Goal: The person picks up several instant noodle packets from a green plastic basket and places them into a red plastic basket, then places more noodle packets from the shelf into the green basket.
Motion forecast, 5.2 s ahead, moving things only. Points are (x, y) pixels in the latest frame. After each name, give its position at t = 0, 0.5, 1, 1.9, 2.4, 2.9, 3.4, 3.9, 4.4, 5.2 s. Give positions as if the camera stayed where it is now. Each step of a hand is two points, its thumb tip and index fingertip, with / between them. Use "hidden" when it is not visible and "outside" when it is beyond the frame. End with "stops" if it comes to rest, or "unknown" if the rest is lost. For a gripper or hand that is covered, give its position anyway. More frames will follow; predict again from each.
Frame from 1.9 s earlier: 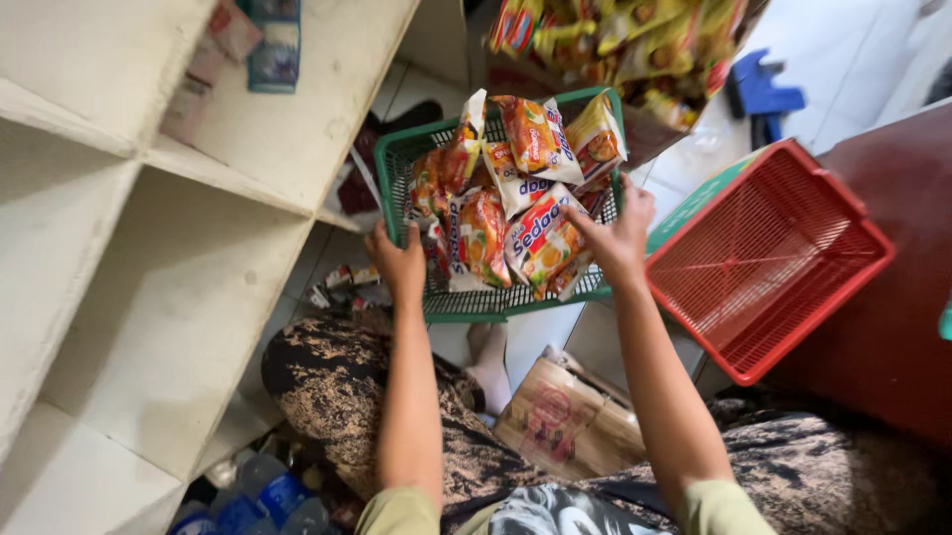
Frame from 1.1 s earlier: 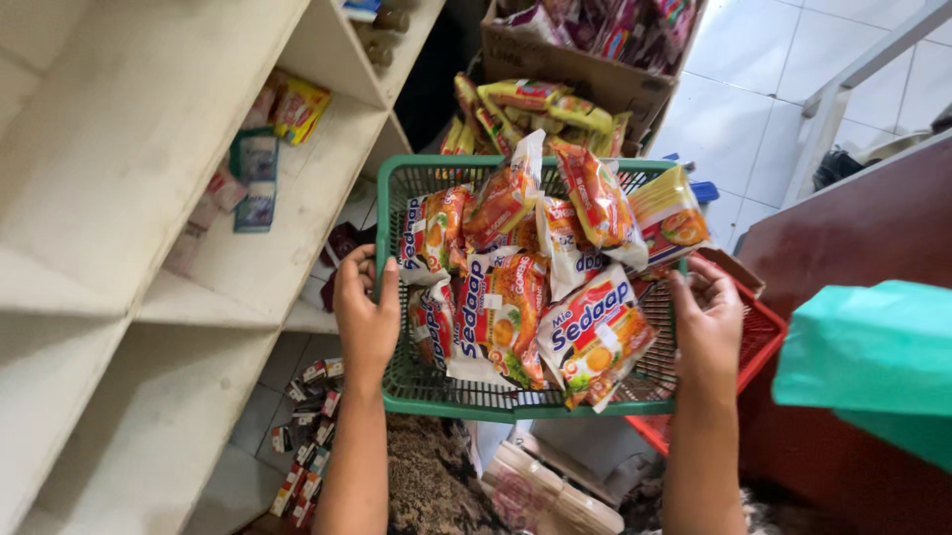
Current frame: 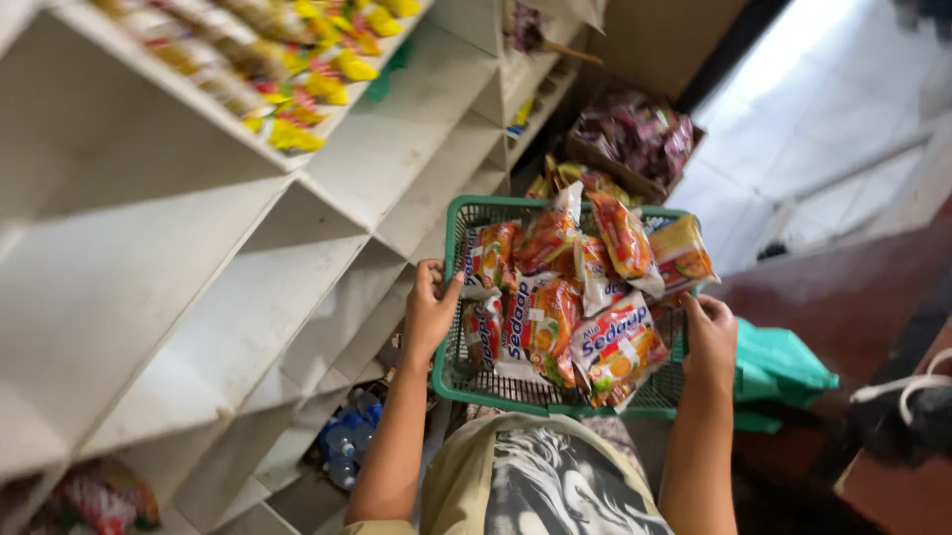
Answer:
green plastic basket: (565, 308) (588, 411) outside outside outside outside outside outside outside outside
left hand: (462, 276)/(446, 272) (422, 388)/(413, 395) outside outside outside outside outside outside outside outside
right hand: (689, 294)/(692, 297) (734, 330)/(736, 331) (784, 405)/(784, 398) (476, 384)/(481, 378) (241, 400)/(271, 389) (173, 318)/(210, 318) (89, 341)/(157, 310) outside outside outside

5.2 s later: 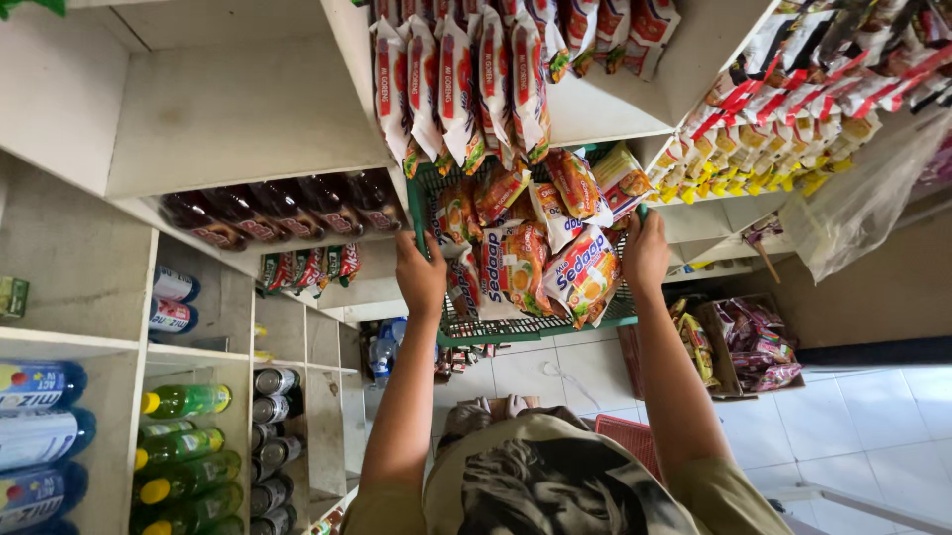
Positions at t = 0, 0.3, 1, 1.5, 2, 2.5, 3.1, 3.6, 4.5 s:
left hand: (427, 233)/(419, 238) (427, 235)/(417, 238) (433, 249)/(417, 236) (427, 279)/(408, 238) (430, 278)/(407, 242) (481, 284)/(473, 248) (561, 300)/(557, 263) stops
right hand: (634, 215)/(644, 217) (635, 215)/(645, 220) (643, 267)/(659, 249) (639, 267)/(655, 252) (634, 277)/(652, 260) (623, 305)/(656, 282) (574, 303)/(622, 265) (569, 301)/(619, 269) (568, 303)/(624, 263)

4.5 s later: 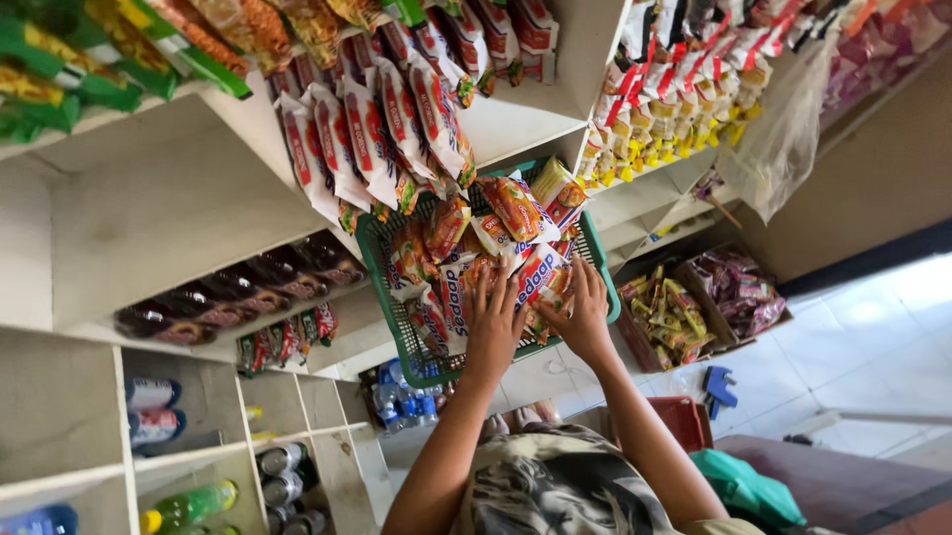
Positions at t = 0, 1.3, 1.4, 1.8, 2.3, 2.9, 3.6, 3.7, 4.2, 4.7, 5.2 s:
white and orange Sedaap noodle packet: (543, 284) (558, 298) (560, 299) (561, 300) (570, 309) (577, 300) (574, 307) (565, 306) (544, 282) (521, 180) (474, 106)
left hand: (528, 305)/(515, 276) (518, 296)/(528, 289) (517, 293)/(526, 299) (504, 287)/(521, 300) (515, 288)/(530, 299) (629, 303)/(632, 256) (569, 288)/(564, 260) (525, 279)/(521, 259) (494, 282)/(496, 264) (515, 231)/(498, 221) (489, 181)/(475, 160)
right hand: (538, 306)/(579, 255) (604, 288)/(589, 291) (608, 288)/(595, 294) (607, 294)/(598, 299) (629, 298)/(606, 290) (615, 291)/(596, 283) (610, 281)/(583, 282) (618, 277)/(589, 280) (607, 241)/(579, 246) (516, 277)/(539, 209) (489, 174)/(499, 109)

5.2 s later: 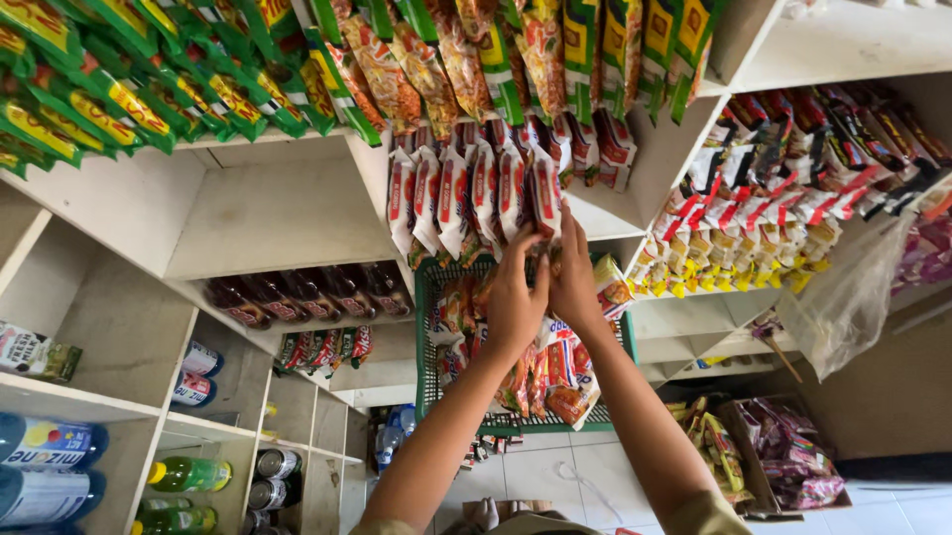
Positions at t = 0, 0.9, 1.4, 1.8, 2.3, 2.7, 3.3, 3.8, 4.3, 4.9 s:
white and orange Sedaap noodle packet: (543, 313) (543, 313) (543, 313) (543, 313) (542, 335) (537, 347) (538, 374) (543, 380) (545, 388) (529, 381)
left hand: (543, 256)/(535, 236) (533, 272)/(522, 236) (510, 340)/(501, 311) (522, 352)/(518, 323) (541, 375)/(522, 325) (519, 353)/(525, 333) (503, 370)/(517, 345) (507, 355)/(516, 343) (501, 355)/(521, 345) (483, 342)/(492, 334)
right hand: (545, 252)/(567, 201) (537, 235)/(557, 191) (594, 329)/(622, 300) (573, 344)/(609, 305) (541, 383)/(544, 357) (548, 390)/(557, 357) (606, 370)/(604, 338) (597, 379)/(602, 365) (605, 381)/(602, 382) (593, 388)/(588, 386)

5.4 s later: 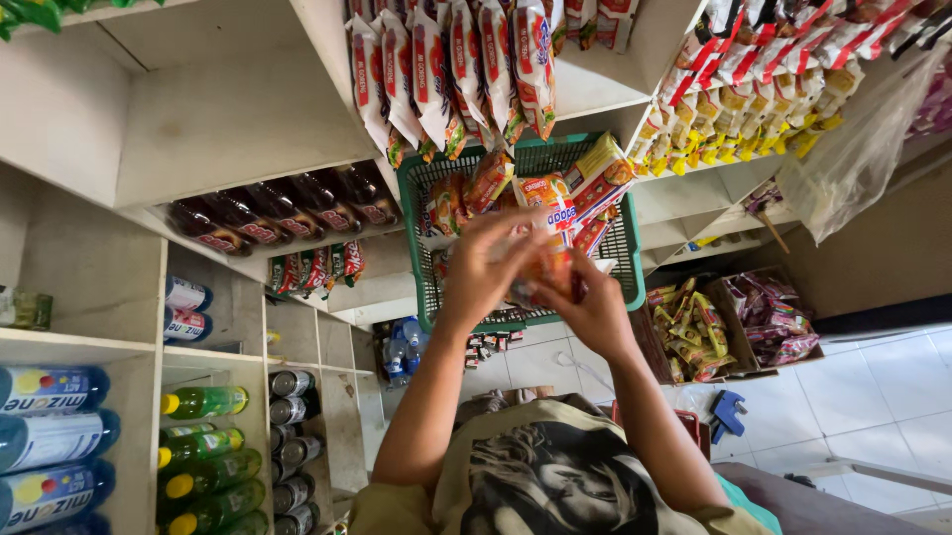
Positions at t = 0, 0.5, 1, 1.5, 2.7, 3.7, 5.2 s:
white and orange Sedaap noodle packet: (544, 267) (577, 250) (581, 212) (576, 62) (566, 54) stops
white and orange Sedaap noodle packet: (546, 204) (546, 204) (546, 204) (546, 204) (546, 204) (572, 187) (631, 219)
left hand: (552, 246)/(555, 232) (531, 269)/(540, 256) (570, 245)/(561, 217) (579, 141)/(545, 91) (524, 205)/(522, 157) (534, 234)/(528, 228) (592, 273)/(596, 257)
right hand: (538, 293)/(554, 256) (594, 255)/(593, 247) (555, 279)/(606, 225) (569, 133)/(605, 67) (587, 179)/(620, 130) (597, 265)/(610, 240) (639, 294)/(636, 287)

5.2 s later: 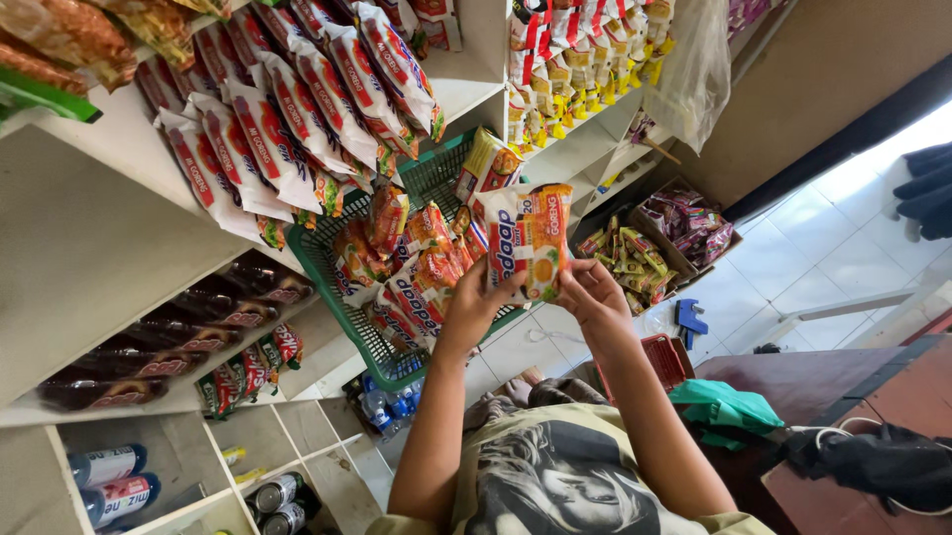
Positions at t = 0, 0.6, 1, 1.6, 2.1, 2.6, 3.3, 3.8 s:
white and orange Sedaap noodle packet: (525, 241) (541, 276) (522, 280) (517, 281) (524, 275) (533, 267) (521, 254) (513, 279)
left hand: (520, 276)/(518, 256) (447, 371)/(431, 301) (415, 398)/(401, 312) (380, 397)/(373, 305) (405, 363)/(400, 286) (439, 325)/(433, 264) (494, 278)/(501, 270) (483, 294)/(490, 297)
right hand: (571, 274)/(565, 268) (566, 275)/(563, 252) (545, 275)/(540, 256) (539, 277)/(533, 260) (543, 270)/(538, 251) (554, 261)/(547, 242) (582, 234)/(565, 232) (568, 238)/(557, 240)

